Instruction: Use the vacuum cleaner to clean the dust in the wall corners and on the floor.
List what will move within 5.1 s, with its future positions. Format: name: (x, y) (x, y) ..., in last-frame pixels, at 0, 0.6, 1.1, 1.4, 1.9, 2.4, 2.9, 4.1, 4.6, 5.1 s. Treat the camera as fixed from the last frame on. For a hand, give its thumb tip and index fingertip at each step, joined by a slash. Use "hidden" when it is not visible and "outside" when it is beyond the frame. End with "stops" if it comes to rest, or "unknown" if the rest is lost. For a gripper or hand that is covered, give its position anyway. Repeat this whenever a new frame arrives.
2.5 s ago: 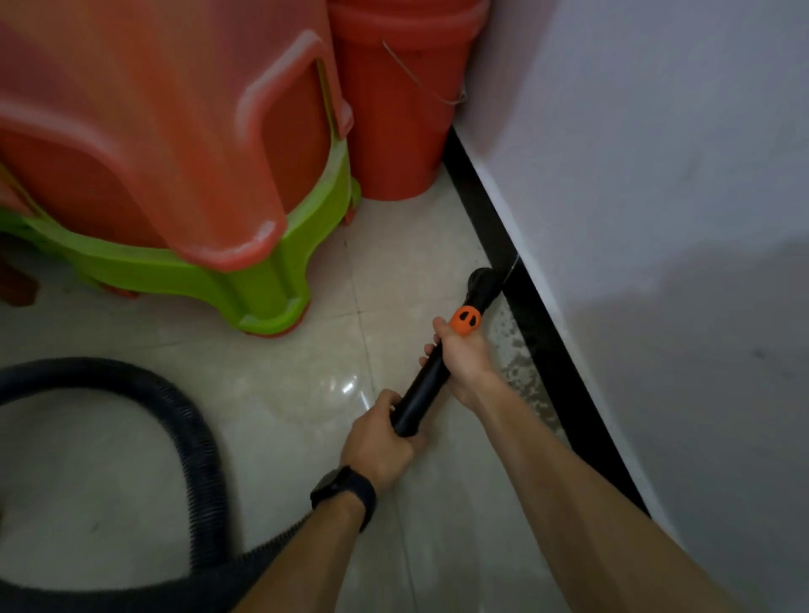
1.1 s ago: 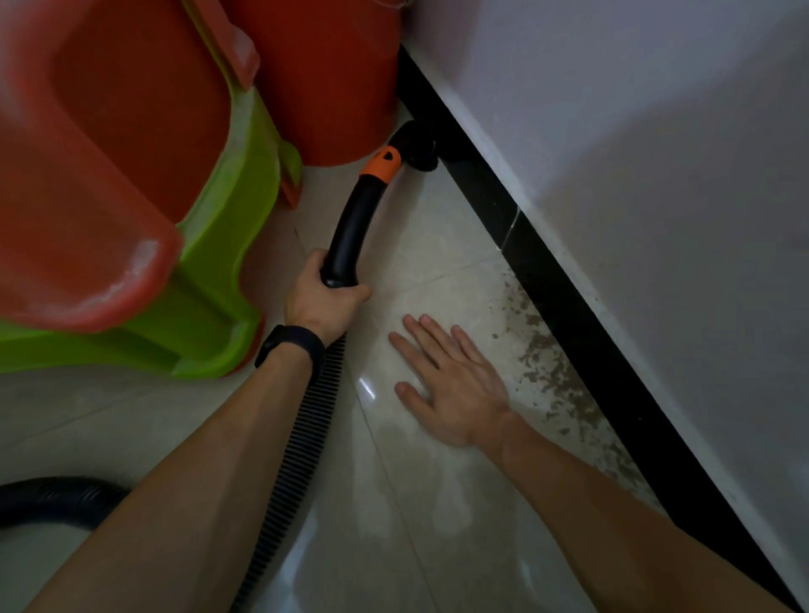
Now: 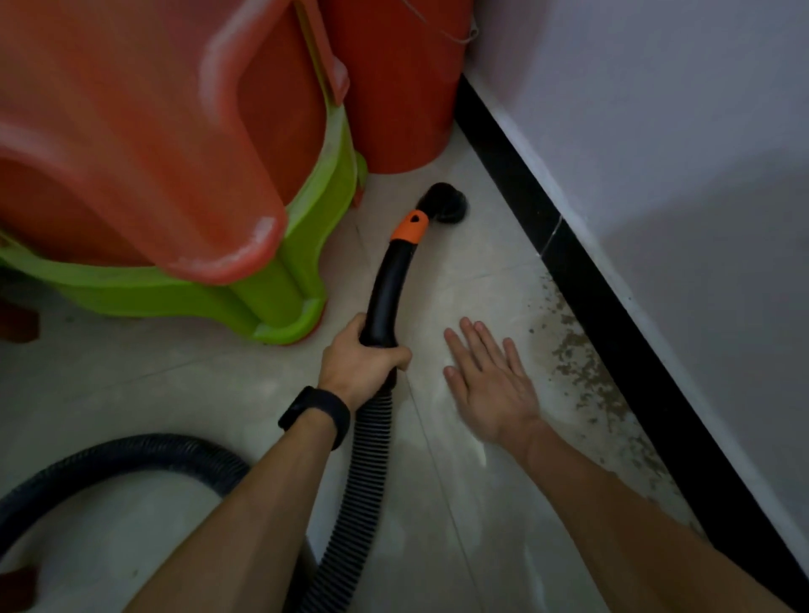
black vacuum hose with orange-collared handle and brush nozzle: (388, 287) (411, 214) (418, 260) (391, 287) (350, 327) (373, 263) (430, 205) (467, 410) (470, 393) (418, 504)
left hand: (407, 359)/(391, 340) (432, 269)/(417, 255) (432, 327)/(417, 312) (401, 346)/(375, 327) (363, 395)/(338, 369) (395, 319)/(365, 302) (449, 270)/(432, 248) (482, 479)/(468, 445) (492, 456)/(473, 419) (431, 576)/(412, 537)
right hand: (451, 362)/(452, 322) (453, 364)/(454, 326) (452, 364)/(451, 329) (455, 363)/(453, 328) (409, 375)/(424, 353) (428, 411)/(430, 358) (430, 409)/(428, 357) (466, 340)/(470, 346) (463, 332)/(475, 327) (424, 432)/(435, 429)

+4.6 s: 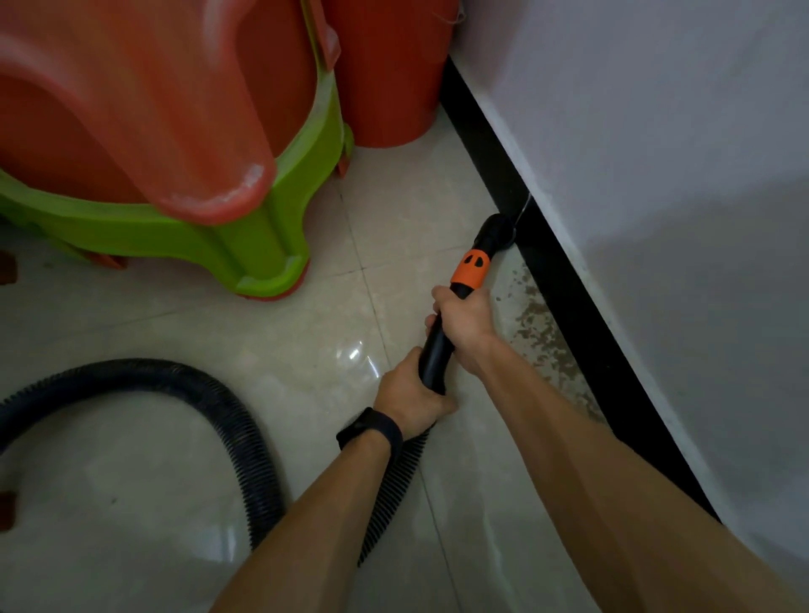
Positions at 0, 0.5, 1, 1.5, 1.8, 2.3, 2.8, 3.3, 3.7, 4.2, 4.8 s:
black vacuum hose with orange-collared handle and brush nozzle: (439, 348) (386, 438) (410, 478) (431, 410) (437, 381) (437, 379) (385, 460) (407, 496) (416, 447) (430, 404) (428, 365)
left hand: (454, 401)/(440, 369) (394, 498)/(379, 465) (419, 531)/(403, 504) (449, 447)/(438, 434) (454, 412)/(445, 399) (451, 407)/(442, 403) (366, 526)/(347, 506) (374, 551)/(366, 524) (395, 497)/(385, 476) (415, 452)/(408, 446) (422, 426)/(416, 425)
right hand: (435, 293)/(447, 291) (394, 377)/(405, 376) (420, 414)/(428, 413) (437, 355)/(448, 351) (441, 331)/(450, 328) (437, 325)/(457, 326) (426, 382)/(439, 388) (457, 433)/(474, 432) (448, 382)/(460, 379) (458, 343)/(468, 338) (458, 298)/(470, 306)

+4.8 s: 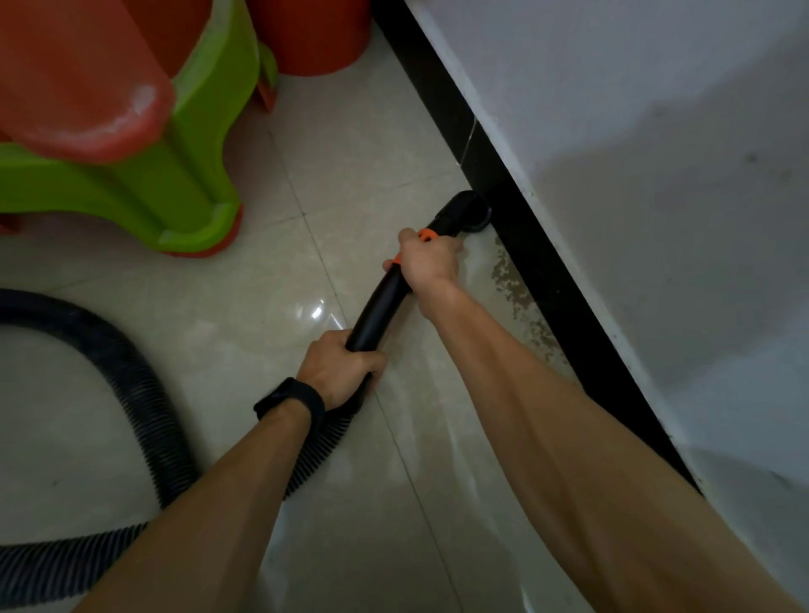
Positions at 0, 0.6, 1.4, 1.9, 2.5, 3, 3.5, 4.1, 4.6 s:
black vacuum hose with orange-collared handle and brush nozzle: (380, 307) (402, 362) (367, 504) (399, 577) (387, 585) (321, 531) (368, 581) (358, 566) (236, 533)
left hand: (380, 367)/(374, 368) (392, 411)/(389, 400) (346, 544)/(336, 524) (357, 598)/(349, 577) (345, 609)/(347, 590) (277, 588)/(285, 539) (326, 611)/(323, 575) (310, 593)/(311, 567) (185, 583)/(195, 542)
right hand: (407, 235)/(420, 242) (428, 293)/(444, 290) (439, 446)/(458, 447) (487, 552)/(499, 557) (483, 572)/(488, 576) (413, 491)/(427, 491) (460, 571)/(465, 567) (481, 559)/(476, 560) (362, 495)/(362, 494)

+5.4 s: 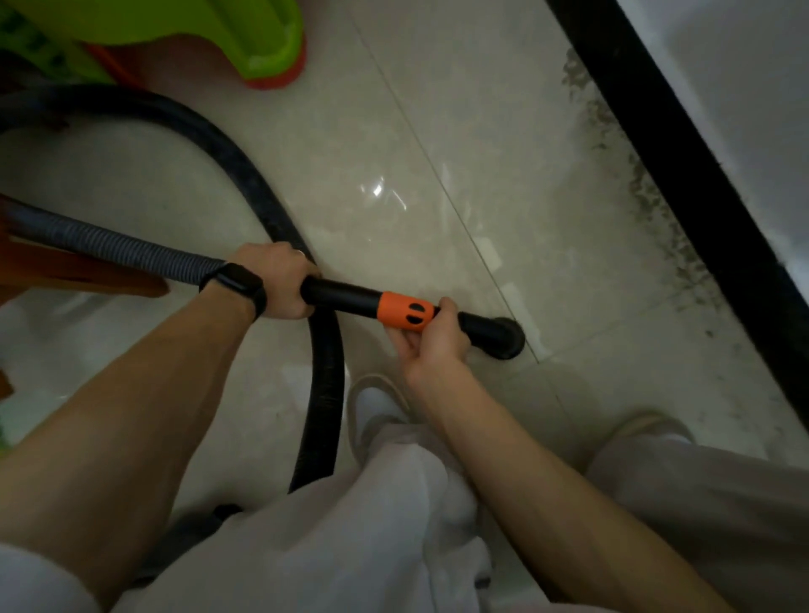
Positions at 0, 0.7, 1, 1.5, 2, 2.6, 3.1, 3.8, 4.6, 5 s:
black vacuum hose with orange-collared handle and brush nozzle: (344, 297) (424, 180) (460, 175) (382, 175) (460, 181) (466, 197) (475, 172) (466, 167) (464, 203) (470, 188)
left hand: (318, 302)/(312, 291) (416, 221)/(404, 217) (442, 220)/(433, 211) (394, 225)/(378, 226) (437, 214)/(438, 204) (443, 226)/(441, 211) (447, 195)/(448, 173) (453, 200)/(451, 200) (443, 228)/(443, 224) (452, 216)/(453, 213)
right hand: (432, 296)/(420, 306) (473, 110)/(461, 129) (513, 70)/(503, 97) (368, 91)/(385, 104) (495, 113)/(496, 121) (505, 140)/(509, 142) (506, 112)/(512, 121) (496, 109)/(519, 120) (502, 156)/(516, 161) (505, 136)/(521, 143)

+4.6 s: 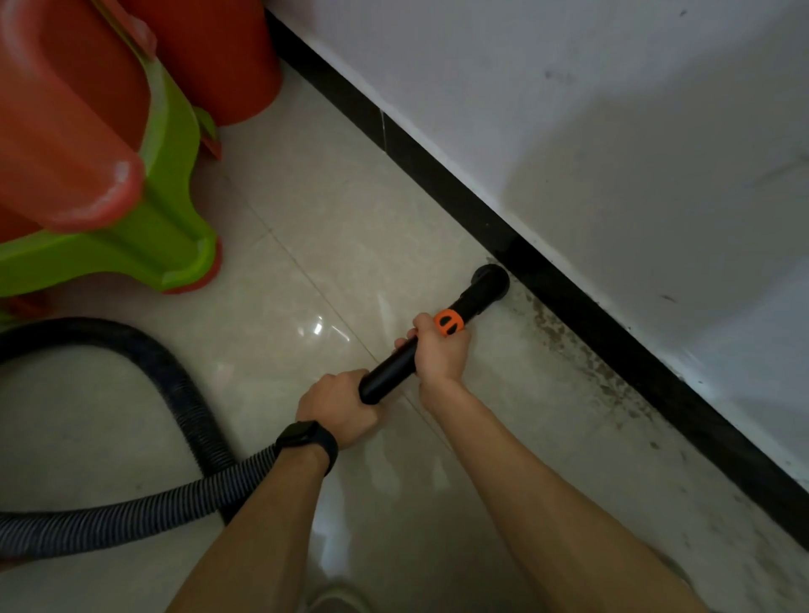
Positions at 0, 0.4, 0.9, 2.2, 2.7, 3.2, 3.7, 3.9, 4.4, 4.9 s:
black vacuum hose with orange-collared handle and brush nozzle: (391, 372) (393, 356) (384, 382) (408, 369) (407, 396) (419, 433) (424, 398) (422, 389) (417, 395) (444, 462)
left hand: (376, 402)/(375, 397) (383, 386)/(383, 384) (377, 414)/(371, 413) (396, 389)/(387, 363) (403, 420)/(385, 397) (408, 457)/(389, 434) (417, 427)/(397, 404) (414, 415)/(396, 391) (411, 418)/(395, 397) (427, 484)/(415, 452)
right hand: (416, 324)/(430, 322) (414, 306)/(431, 305) (412, 330)/(428, 329) (434, 322)/(452, 323) (440, 344)/(455, 347) (458, 391)/(476, 396) (453, 355)/(470, 355) (449, 344)/(460, 344) (454, 346)/(467, 351) (495, 429)/(508, 438)

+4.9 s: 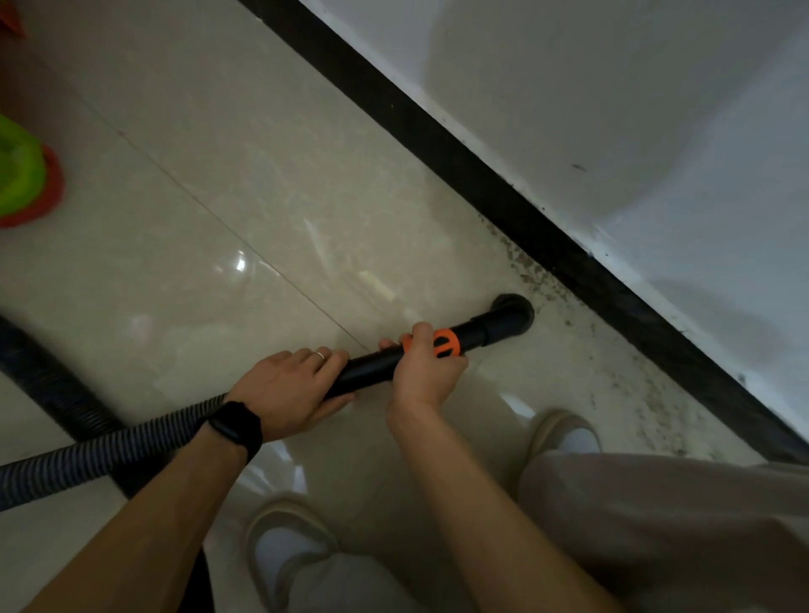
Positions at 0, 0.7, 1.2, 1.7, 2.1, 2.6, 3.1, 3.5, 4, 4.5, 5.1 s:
black vacuum hose with orange-collared handle and brush nozzle: (368, 369) (359, 321) (337, 300) (277, 257) (205, 133) hidden hidden outside outside outside hidden
left hand: (351, 392)/(338, 364) (346, 351)/(328, 328) (332, 329)/(310, 311) (282, 340)/(247, 318) (236, 491)/(197, 424) unknown
right hand: (416, 329)/(431, 337) (393, 271)/(412, 273) (363, 248)/(382, 250) (271, 177)/(284, 173) (111, 121)/(167, 125) unknown

